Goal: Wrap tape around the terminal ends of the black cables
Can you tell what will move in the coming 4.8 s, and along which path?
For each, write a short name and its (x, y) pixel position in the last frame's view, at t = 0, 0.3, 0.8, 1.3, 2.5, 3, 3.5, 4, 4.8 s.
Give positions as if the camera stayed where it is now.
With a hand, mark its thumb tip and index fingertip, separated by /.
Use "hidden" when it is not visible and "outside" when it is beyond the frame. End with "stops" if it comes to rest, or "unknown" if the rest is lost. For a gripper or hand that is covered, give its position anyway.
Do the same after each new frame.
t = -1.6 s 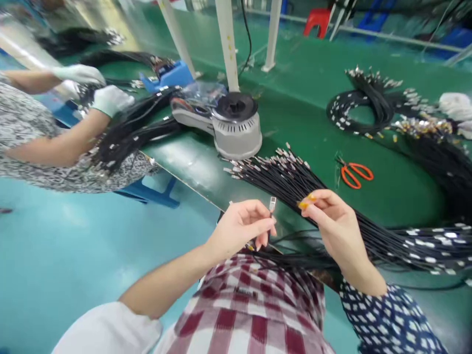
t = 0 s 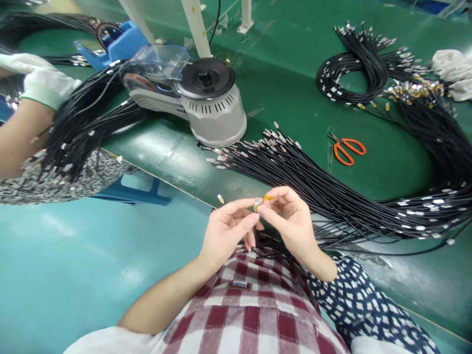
left hand: (258, 214)/(261, 203) (254, 206)/(258, 204) (262, 215)/(250, 213) (258, 212)/(254, 201) (258, 210)/(255, 205) (260, 210)/(255, 210) (263, 220)/(249, 213) (266, 218)/(251, 214) (264, 220)/(252, 216)
right hand: (259, 207)/(267, 200) (260, 208)/(268, 198) (262, 208)/(272, 199) (265, 211)/(269, 210) (260, 208)/(269, 201) (262, 211)/(271, 204) (264, 212)/(274, 201) stops

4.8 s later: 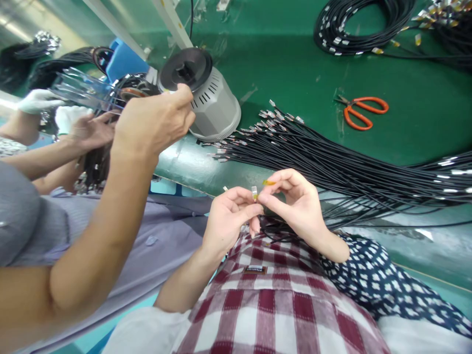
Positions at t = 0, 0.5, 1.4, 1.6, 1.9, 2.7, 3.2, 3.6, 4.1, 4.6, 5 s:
black cable with metal terminal: (255, 200) (255, 199) (252, 205) (253, 203) (254, 207) (260, 205) (259, 207) (259, 206) (264, 204) (268, 205) (271, 214)
piece of yellow tape: (256, 197) (255, 199) (252, 203) (253, 201) (258, 209) (260, 202) (259, 204) (259, 204) (263, 201) (267, 201) (270, 208)
piece of yellow tape: (269, 183) (267, 184) (266, 187) (268, 186) (269, 186) (272, 185) (271, 188) (277, 188) (280, 185) (292, 183) (281, 183)
left hand: (265, 204)/(253, 202) (259, 199)/(252, 201) (250, 192)/(251, 206) (247, 193)/(251, 199) (262, 204)/(256, 185) (267, 209)/(263, 186) (257, 198)/(259, 190) (268, 211)/(253, 211) (269, 204)/(262, 211) (275, 207)/(268, 212) (275, 216)/(272, 227)
right hand: (259, 195)/(271, 184) (260, 196)/(269, 184) (259, 200)/(267, 188) (260, 198)/(268, 186) (265, 203)/(274, 195) (264, 201)/(273, 185) (262, 201)/(272, 188) (264, 203)/(277, 188) (266, 198)/(281, 186) (270, 198)/(289, 183) (272, 209)/(279, 182)

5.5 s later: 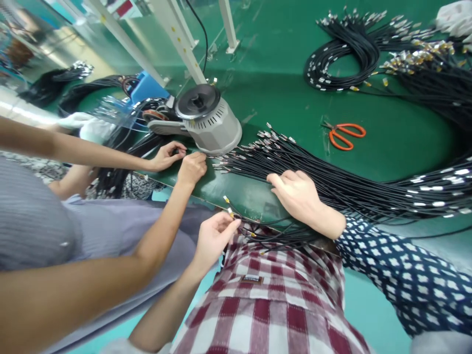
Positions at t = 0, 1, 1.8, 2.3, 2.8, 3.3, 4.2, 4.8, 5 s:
black cable with metal terminal: hidden (262, 193) (280, 210) (285, 214) (286, 214) (280, 212) (279, 216) stops
piece of yellow tape: (278, 199) (289, 213) (294, 200) (287, 212) (286, 211) (281, 209) (279, 211) stops
left hand: (242, 220)/(234, 229) (261, 189)/(266, 189) (289, 214)/(281, 209) (291, 220)/(288, 202) (291, 219)/(289, 204) (287, 213)/(280, 206) (286, 221)/(275, 219) (291, 211)/(290, 216) (336, 151)/(339, 153)
right hand: (277, 186)/(272, 183) (286, 223)/(289, 214) (295, 208)/(294, 199) (287, 213)/(291, 215) (287, 211)/(289, 216) (286, 209)/(284, 213) (281, 213)/(285, 217) (282, 214)/(282, 216) (280, 210)/(279, 215)

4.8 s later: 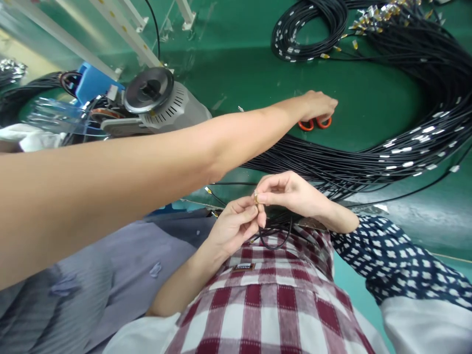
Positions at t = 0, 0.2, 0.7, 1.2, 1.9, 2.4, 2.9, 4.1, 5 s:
black cable with metal terminal: (257, 206) (256, 206) (256, 206) (247, 218) hidden hidden hidden hidden hidden
black cable with metal terminal: hidden hidden hidden hidden (246, 184) (234, 175) (216, 180) (262, 194) (256, 189)
left hand: (267, 195)/(269, 200) (307, 125)/(312, 127) (255, 184)/(254, 190) (249, 204)/(253, 213) (224, 171)/(229, 167) (241, 175)/(250, 183) (219, 170)/(219, 176) (266, 187)/(264, 179) (255, 191)/(251, 192)
right hand: (256, 200)/(258, 201) (255, 197)/(256, 201) (255, 191)/(254, 195) (258, 175)/(258, 173) (270, 182)/(273, 186) (245, 169)/(246, 172) (212, 165)/(222, 174) (272, 182)/(273, 187) (150, 42)/(159, 47)

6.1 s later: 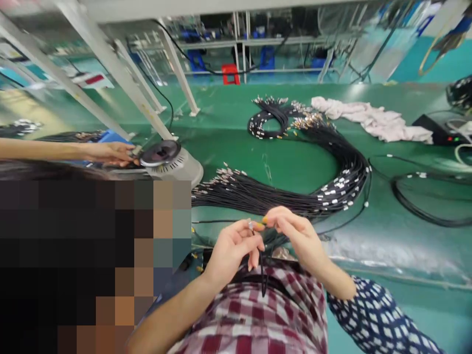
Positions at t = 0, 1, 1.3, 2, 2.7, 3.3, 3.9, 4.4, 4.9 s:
black cable with metal terminal: (253, 234) (271, 244) (273, 248) (271, 248) (270, 248) (269, 247) (268, 250) stops
piece of yellow tape: (263, 221) (283, 244) (274, 244) (271, 244) (270, 244) stops
left hand: (262, 233)/(261, 229) (277, 243)/(271, 235) (276, 247)/(280, 234) (274, 249)/(281, 234) (274, 248)/(279, 235) (269, 238)/(277, 233) (273, 248)/(265, 254) (276, 252)/(265, 252) (271, 247)/(269, 255)
right hand: (277, 216)/(266, 221) (286, 240)/(287, 247) (277, 244)/(279, 247) (274, 244)/(277, 249) (272, 243)/(276, 250) (272, 242)/(275, 247) (269, 241)/(270, 247) (269, 243)/(273, 248) (270, 241)/(269, 246)

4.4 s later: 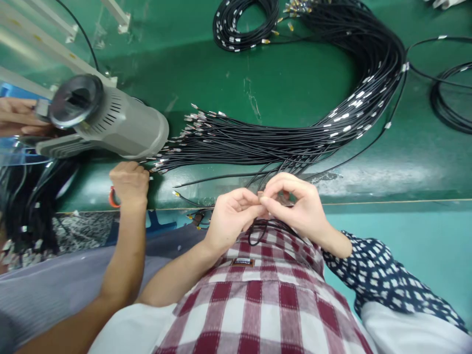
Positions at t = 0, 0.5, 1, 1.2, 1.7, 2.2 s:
black cable with metal terminal: (260, 203) (260, 207) (255, 198) (256, 200) (250, 203) (210, 220)
left hand: (271, 206)/(258, 206) (264, 202)/(264, 210) (258, 197)/(259, 204) (260, 198)/(261, 205) (252, 202)/(254, 209) (211, 213)/(209, 229)
right hand: (261, 199)/(266, 203) (261, 195)/(262, 201) (261, 175)/(256, 181) (253, 181)/(256, 189) (252, 185)/(248, 185) (230, 173)/(235, 176)

